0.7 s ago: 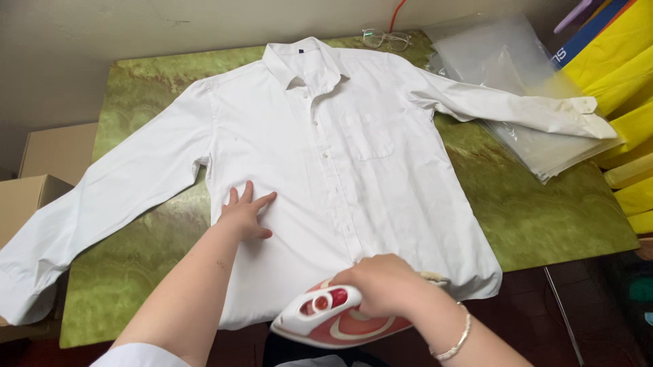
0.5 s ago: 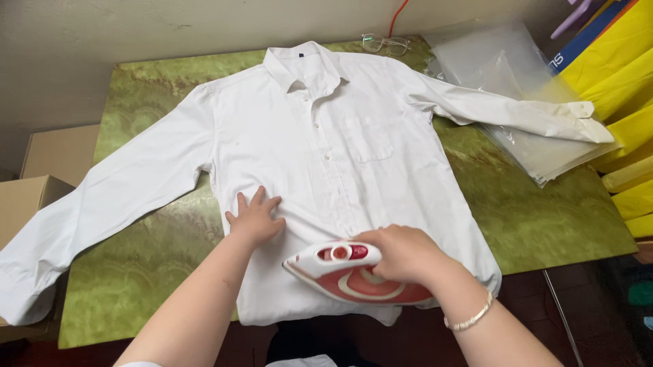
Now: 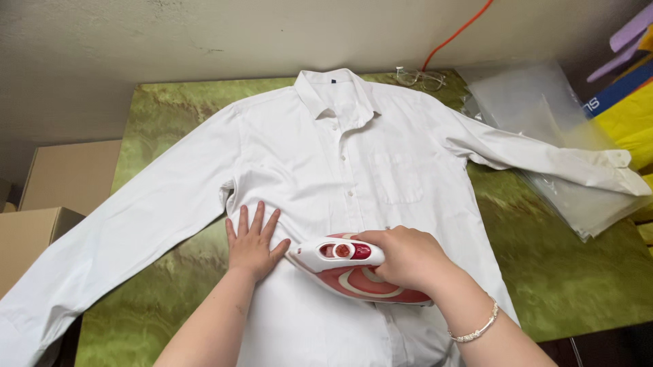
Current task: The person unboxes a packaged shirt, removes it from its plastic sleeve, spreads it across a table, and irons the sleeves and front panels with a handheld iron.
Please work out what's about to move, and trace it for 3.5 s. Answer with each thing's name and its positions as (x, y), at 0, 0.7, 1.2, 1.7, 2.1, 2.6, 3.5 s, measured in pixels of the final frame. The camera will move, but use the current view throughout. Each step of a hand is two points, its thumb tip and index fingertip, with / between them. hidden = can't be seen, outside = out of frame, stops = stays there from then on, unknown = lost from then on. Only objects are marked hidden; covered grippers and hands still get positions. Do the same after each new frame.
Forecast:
red and white iron: (357, 270) (396, 257) (392, 258) (372, 254) (307, 216) (302, 251) (319, 344)
white long-sleeved shirt: (352, 214) (357, 197) (354, 192) (355, 190) (354, 189) (352, 189) (351, 196)
left hand: (290, 240)/(278, 212) (360, 190)/(365, 173) (329, 159)/(331, 133) (241, 152)/(234, 133) (271, 175)/(276, 163) (273, 196)/(278, 164) (281, 243)/(287, 215)
right hand: (382, 274)/(352, 242) (398, 271)/(397, 242) (405, 277)/(398, 244) (379, 272)/(376, 243) (326, 224)/(304, 204) (317, 261)/(306, 250) (331, 364)/(325, 350)

